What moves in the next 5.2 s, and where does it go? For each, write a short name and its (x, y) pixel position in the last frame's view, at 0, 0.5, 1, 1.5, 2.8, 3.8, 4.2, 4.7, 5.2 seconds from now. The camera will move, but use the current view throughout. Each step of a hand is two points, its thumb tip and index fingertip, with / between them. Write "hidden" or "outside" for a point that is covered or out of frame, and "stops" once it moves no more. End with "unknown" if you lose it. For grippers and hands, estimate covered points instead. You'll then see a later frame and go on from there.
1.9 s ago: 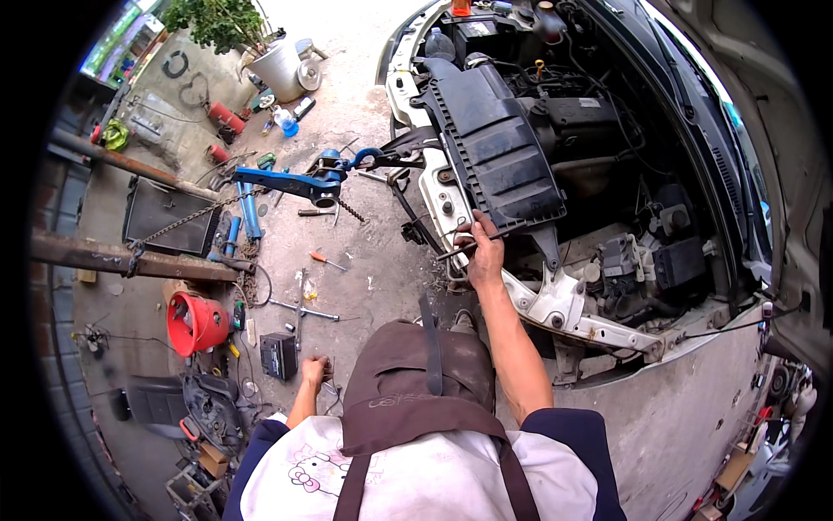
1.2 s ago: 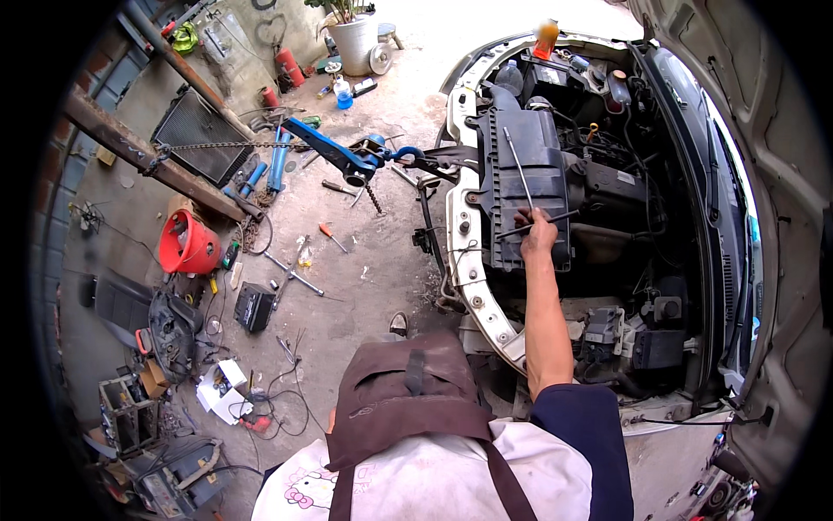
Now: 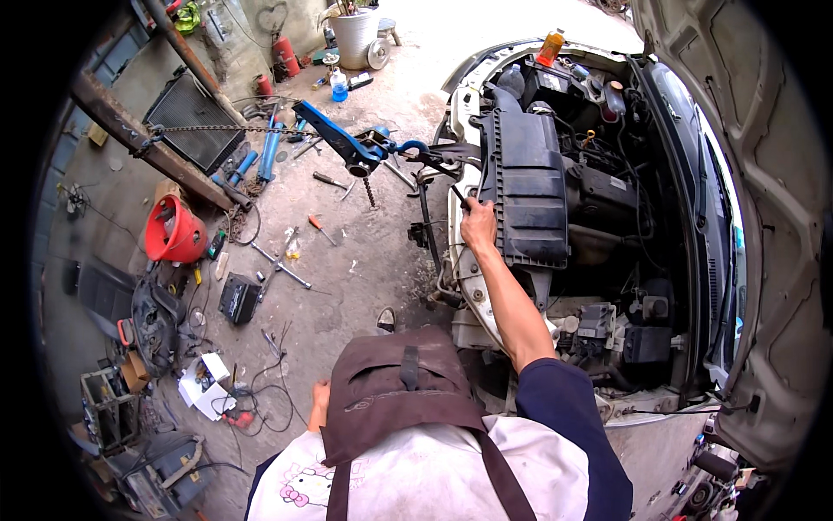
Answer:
metal T-handle socket wrench: (462, 199) (548, 197) (652, 337) (625, 410) (606, 368) (603, 366) (606, 369) hidden hidden
left hand: (331, 377)/(333, 381) (326, 361)/(326, 365) (336, 326)/(336, 329) (364, 318)/(362, 320) (349, 333)/(349, 335) (333, 348)/(332, 350) (333, 369)/(329, 368) (327, 408)/(328, 407) (325, 446)/(329, 445)
right hand: (467, 211)/(466, 202) (548, 223)/(548, 218) (635, 378)/(637, 374) (604, 428)/(607, 425) (608, 378)/(613, 376) (604, 373)/(614, 364) (610, 370)/(614, 365) (546, 347)/(547, 338) (360, 325)/(354, 322)

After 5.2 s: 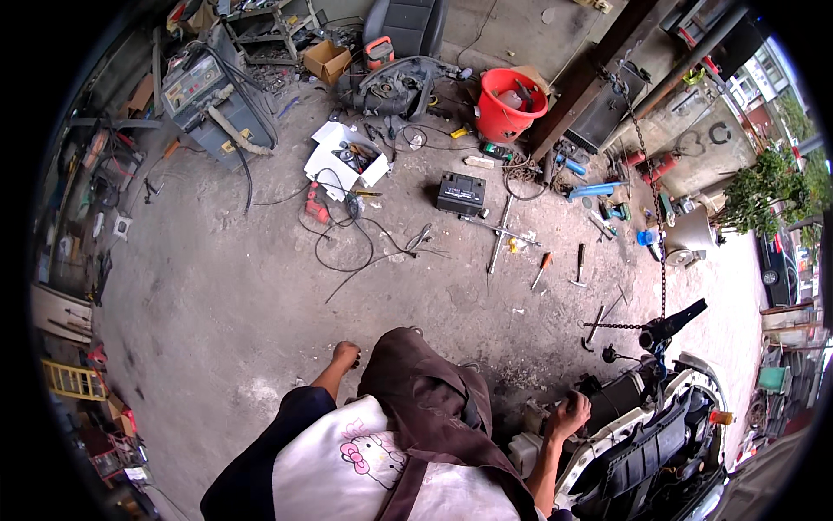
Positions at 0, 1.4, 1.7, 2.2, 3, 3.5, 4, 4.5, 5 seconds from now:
car headlight assembly: (397, 89) (397, 89) (397, 89) (394, 87) (402, 79) (395, 77) (397, 71) (418, 71) (475, 114)
left hand: (360, 349)/(362, 352) (363, 203)/(366, 209) (368, 150)/(368, 154) (360, 106)/(349, 112) (381, 98)/(379, 101) (390, 106)/(397, 107) (395, 86)/(400, 95) (411, 99)/(426, 102) (466, 102)/(475, 115)
right hand: (566, 400)/(568, 395) (505, 125)/(502, 127) (500, 231)/(498, 234) (490, 149)/(490, 157) (451, 85)/(451, 89) (389, 89)/(395, 91) (397, 79)/(400, 85) (434, 6)/(445, 8) (500, 80)/(511, 95)

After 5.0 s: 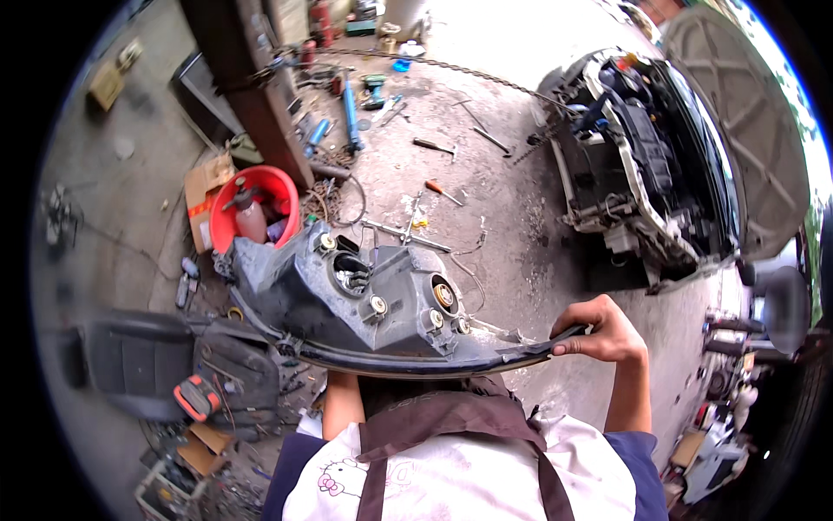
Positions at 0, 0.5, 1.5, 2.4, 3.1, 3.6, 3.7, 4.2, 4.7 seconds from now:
car headlight assembly: (384, 310) (546, 297) (638, 243) (650, 252) (629, 274) (639, 272) (642, 270) (649, 269) (653, 272)
left hand: (313, 302)/(330, 287) (442, 239)/(456, 240) (577, 192)/(582, 202) (621, 181)/(625, 187) (564, 226)/(564, 231) (577, 229)/(576, 234) (581, 228)/(580, 233) (585, 234)/(585, 238) (584, 238)/(585, 243)
right hand: (554, 355)/(560, 336) (672, 358)/(663, 357) (695, 325)/(685, 324) (682, 289)/(674, 289) (678, 283)/(671, 287) (688, 276)/(682, 281) (690, 275)/(685, 279) (691, 275)/(691, 277) (693, 277)/(694, 279)

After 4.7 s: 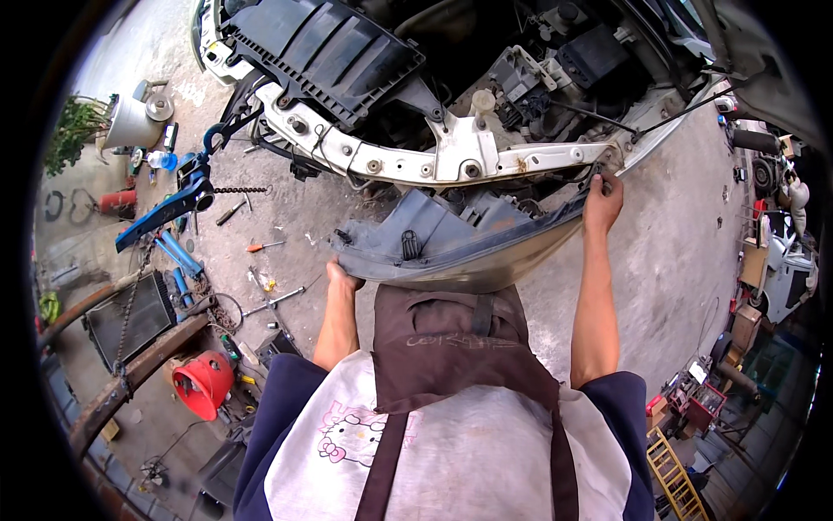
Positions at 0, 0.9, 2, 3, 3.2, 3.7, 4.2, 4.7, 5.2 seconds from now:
car headlight assembly: (462, 244) (464, 232) hidden (457, 204) (450, 198) (455, 189) (453, 195) stops
left hand: (339, 252)/(355, 244) (344, 236)/(361, 228) unknown
right hand: (597, 173)/(603, 172) (596, 174)/(601, 175) (576, 223)/(581, 221) (477, 247)/(471, 233) (465, 242)/(459, 234) (470, 250)/(454, 243) (468, 246)/(457, 238) (455, 234)/(449, 218) (462, 238)/(458, 219)

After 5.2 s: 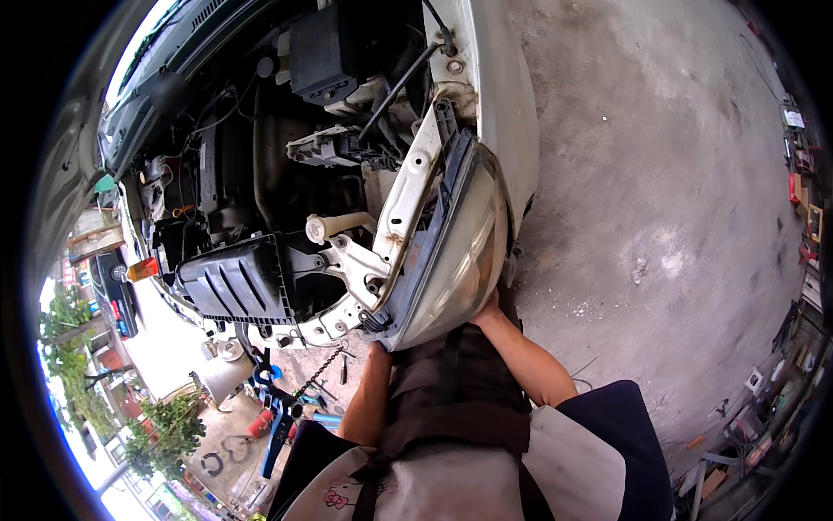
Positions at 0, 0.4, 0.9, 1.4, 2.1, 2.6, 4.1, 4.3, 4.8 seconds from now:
car headlight assembly: (445, 245) (455, 245) (469, 244) (467, 233) (465, 250) (466, 251) (401, 239) stops
right hand: (481, 271)/(462, 261) (489, 263)/(468, 252) (491, 249)/(466, 253) (499, 238)/(476, 242) (506, 249)/(480, 244) (502, 253)/(480, 248) (477, 253)/(458, 252) (477, 254)/(457, 253) (480, 260)/(458, 264)

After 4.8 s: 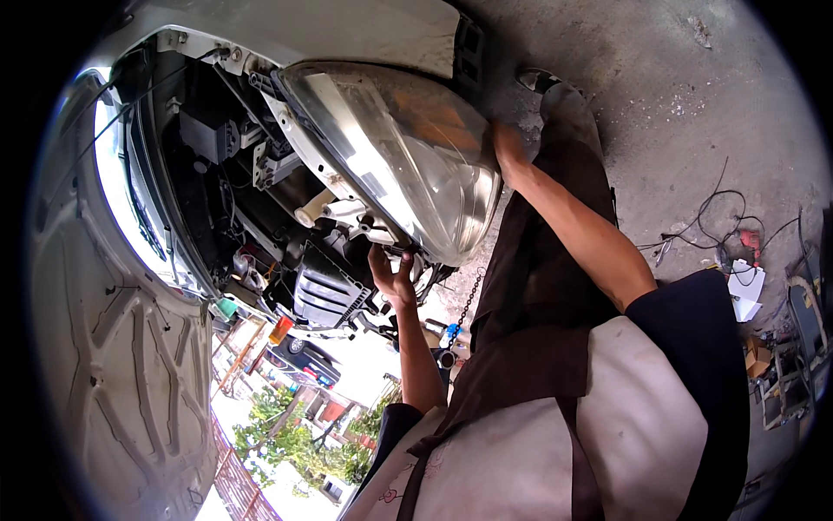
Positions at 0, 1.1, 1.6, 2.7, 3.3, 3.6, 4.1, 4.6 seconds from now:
car headlight assembly: (397, 156) (402, 159) (412, 152) (421, 143) (421, 140) (421, 142) (428, 136) (442, 130)
left hand: (408, 254)/(378, 242) (409, 252)/(378, 242) (414, 252)/(383, 242) (418, 251)/(386, 241) (418, 250)/(386, 241) (416, 251)/(386, 243) (420, 250)/(387, 241) (423, 239)/(387, 233)
right hand: (493, 120)/(484, 138) (490, 114)/(481, 130) (493, 119)/(481, 125) (498, 119)/(485, 123) (502, 118)/(489, 122) (499, 119)/(487, 122) (502, 116)/(488, 119) (497, 94)/(479, 103)

